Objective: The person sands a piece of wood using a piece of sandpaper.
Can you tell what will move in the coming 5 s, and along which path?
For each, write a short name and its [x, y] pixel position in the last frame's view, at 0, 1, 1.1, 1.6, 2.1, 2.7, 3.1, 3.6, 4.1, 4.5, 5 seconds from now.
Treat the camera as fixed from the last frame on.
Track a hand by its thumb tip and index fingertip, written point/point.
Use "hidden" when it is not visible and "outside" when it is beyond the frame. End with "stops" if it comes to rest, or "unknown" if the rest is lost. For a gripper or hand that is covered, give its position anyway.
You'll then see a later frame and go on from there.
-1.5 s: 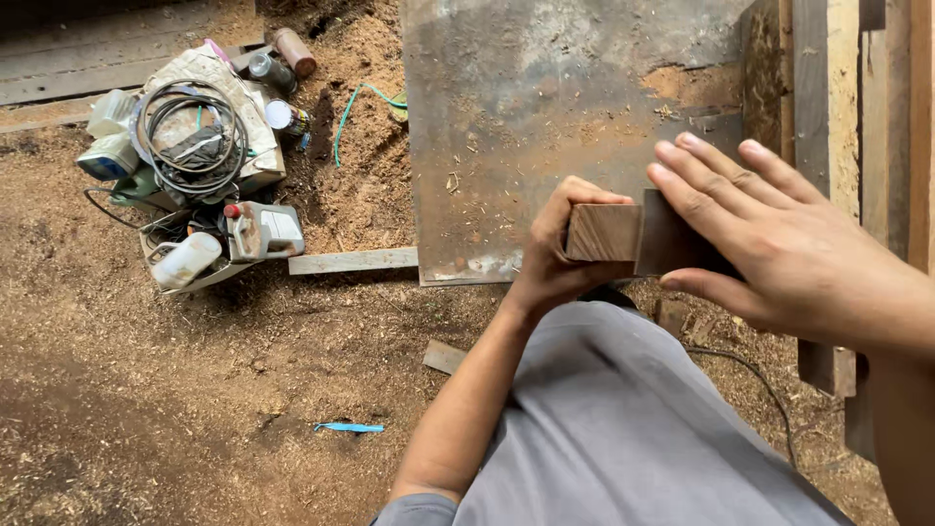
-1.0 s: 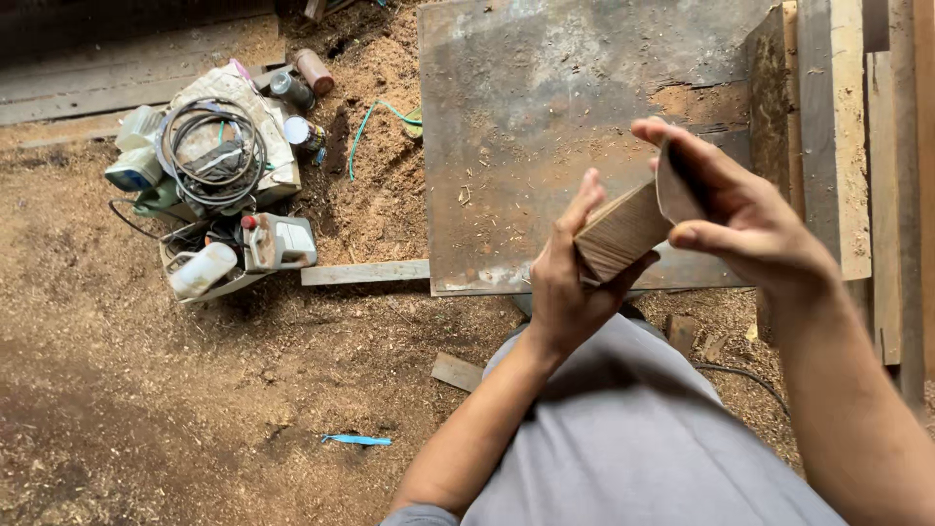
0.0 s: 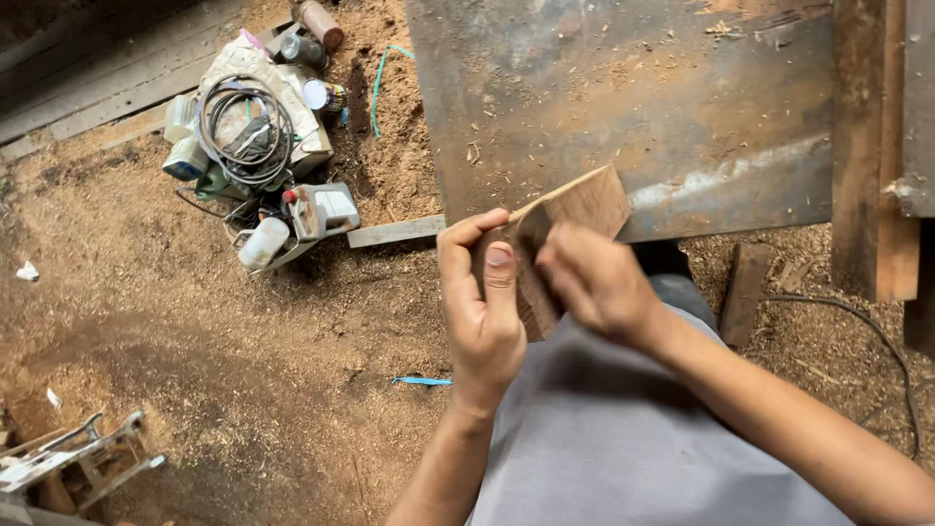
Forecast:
brown wooden block: [562, 226] [531, 262] [524, 252] [540, 244] [548, 234] [534, 250] [541, 239] [561, 236] [574, 231] [585, 229] [576, 218]
piece of sandpaper: [536, 241] [568, 217] [558, 217] [559, 223] [550, 236] [530, 240] [541, 264] [547, 225] [585, 196] [604, 198] [572, 224]
left hand: [497, 244]/[499, 219] [506, 236]/[505, 209] [497, 234]/[496, 206] [508, 238]/[508, 208] [499, 238]/[502, 211] [487, 237]/[498, 211] [491, 232]/[502, 204] [513, 212]/[510, 198] [532, 192]/[529, 180] [539, 193]/[532, 177] [525, 199]/[527, 178]
right hand: [545, 243]/[553, 248] [565, 194]/[559, 204] [571, 228]/[562, 231] [571, 231]/[571, 240] [568, 258]/[576, 270] [560, 268]/[544, 253] [557, 292]/[554, 275] [564, 236]/[559, 226] [591, 185]/[583, 181] [595, 153]/[591, 170] [607, 235]/[598, 225]

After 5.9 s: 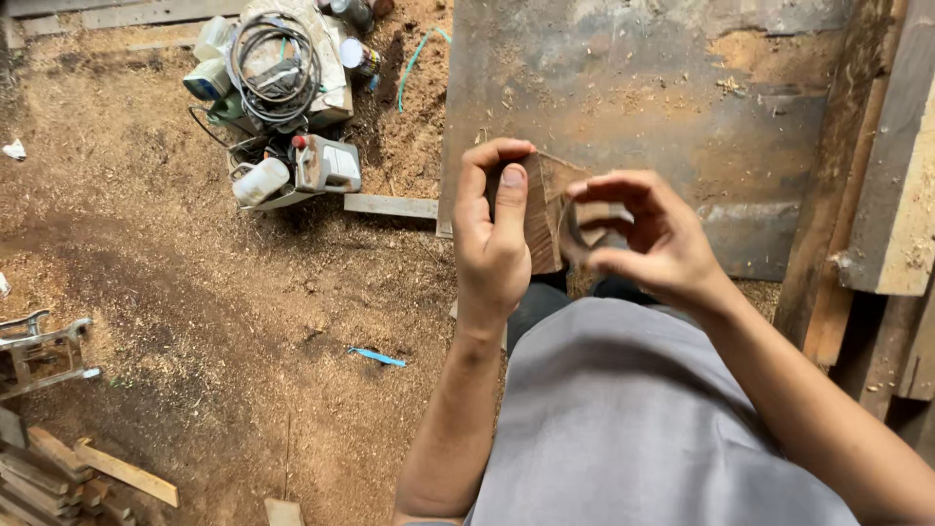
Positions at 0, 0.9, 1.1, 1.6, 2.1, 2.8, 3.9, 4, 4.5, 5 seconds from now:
brown wooden block: [545, 209] [521, 195] [510, 189] [521, 190] [532, 183] [550, 200] [562, 214] [561, 216] [546, 203] [567, 223]
piece of sandpaper: [576, 237] [561, 217] [542, 235] [559, 226] [562, 234] [581, 230] [592, 202] [589, 205] [570, 203] [589, 181]
left hand: [512, 167]/[524, 149] [477, 153]/[490, 137] [471, 151]/[484, 135] [484, 148]/[497, 131] [502, 145]/[512, 134] [518, 158]/[528, 141] [545, 166]/[557, 152] [545, 167]/[557, 153] [533, 158]/[546, 144] [547, 171]/[559, 157]
right hand: [589, 263]/[590, 191] [559, 257]/[554, 180] [549, 272]/[543, 190] [554, 263]/[560, 185] [577, 265]/[576, 191] [589, 252]/[587, 180] [592, 233]/[599, 172] [596, 234]/[601, 170] [596, 248]/[600, 174] [594, 215]/[599, 138]

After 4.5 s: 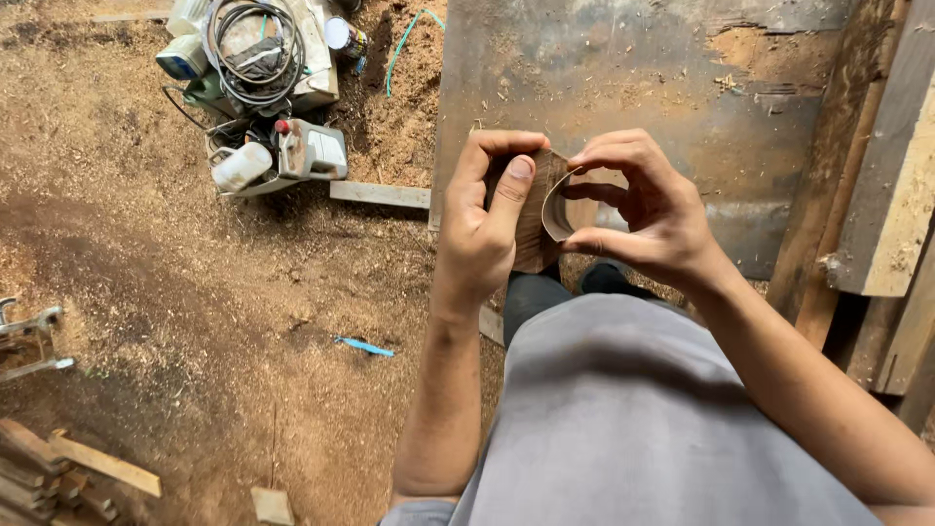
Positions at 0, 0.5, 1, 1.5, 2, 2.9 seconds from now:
brown wooden block: [536, 209] [557, 229] [568, 231] [566, 228] [530, 243] [481, 225]
piece of sandpaper: [560, 209] [579, 188] [584, 180] [577, 167] [503, 201] [522, 256]
left hand: [525, 164]/[537, 150] [538, 178]/[550, 164] [543, 182]/[554, 168] [539, 177]/[548, 163] [480, 173]/[489, 154] [478, 201]/[476, 174]
right hand: [585, 254]/[590, 181] [583, 221]/[590, 145] [591, 213]/[571, 136] [601, 212]/[569, 126] [531, 233]/[511, 149] [534, 247]/[531, 253]

